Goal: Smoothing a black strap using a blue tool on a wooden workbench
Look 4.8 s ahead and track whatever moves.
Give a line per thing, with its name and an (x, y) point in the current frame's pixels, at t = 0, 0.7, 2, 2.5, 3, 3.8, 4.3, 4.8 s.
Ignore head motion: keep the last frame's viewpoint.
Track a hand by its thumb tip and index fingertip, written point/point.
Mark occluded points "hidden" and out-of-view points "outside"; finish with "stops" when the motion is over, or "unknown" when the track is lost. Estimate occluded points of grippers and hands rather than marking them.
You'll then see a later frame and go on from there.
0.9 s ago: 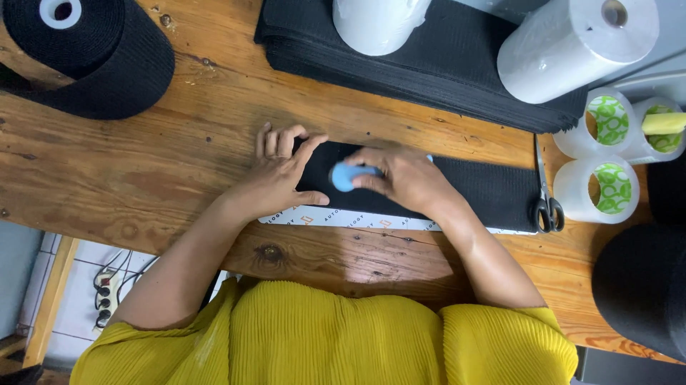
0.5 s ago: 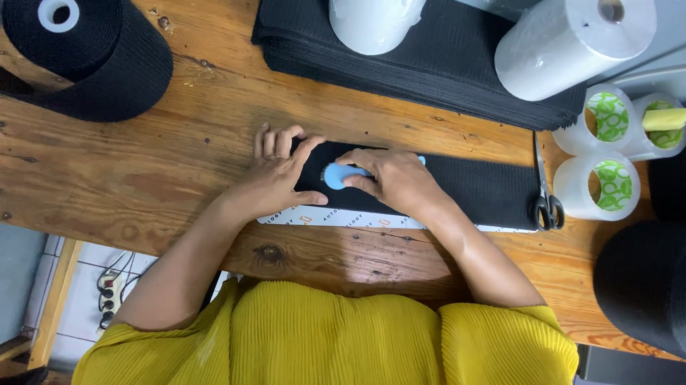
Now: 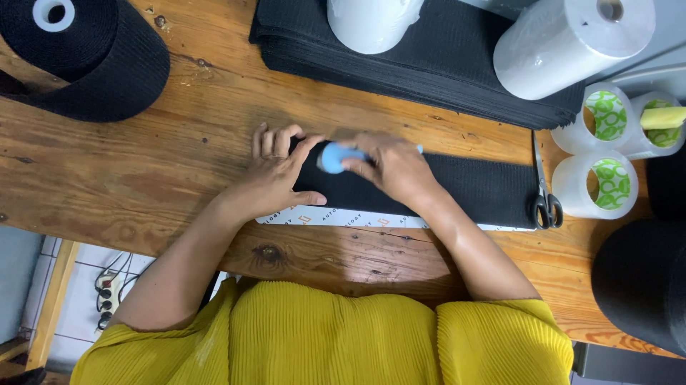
light blue handheld brush tool: (348, 156) (366, 149) (374, 122) (372, 124) stops
left hand: (327, 201)/(321, 138) (326, 200)/(321, 138) (339, 161)/(333, 162) (343, 159)/(339, 164) (345, 153)/(346, 166) (339, 158)/(331, 159) (341, 162)/(331, 162) (342, 154)/(333, 158)
right hand: (338, 164)/(345, 150) (360, 161)/(358, 142) (371, 128)/(379, 107) (367, 130)/(376, 110) stops

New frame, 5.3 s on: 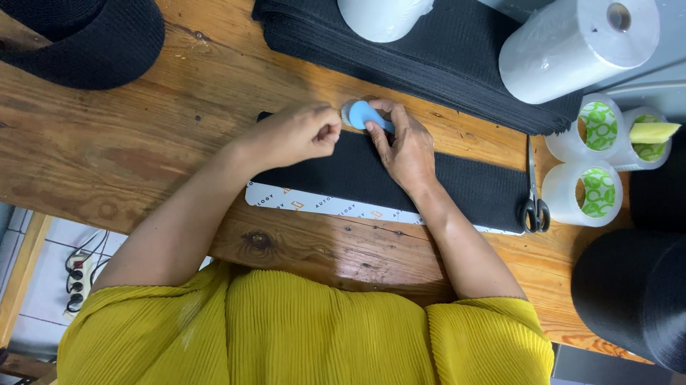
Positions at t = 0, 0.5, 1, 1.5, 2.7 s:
left hand: (332, 143)/(323, 139) (336, 153)/(328, 150) (342, 140)/(335, 152) (338, 149)/(332, 152) (322, 140)/(317, 135)

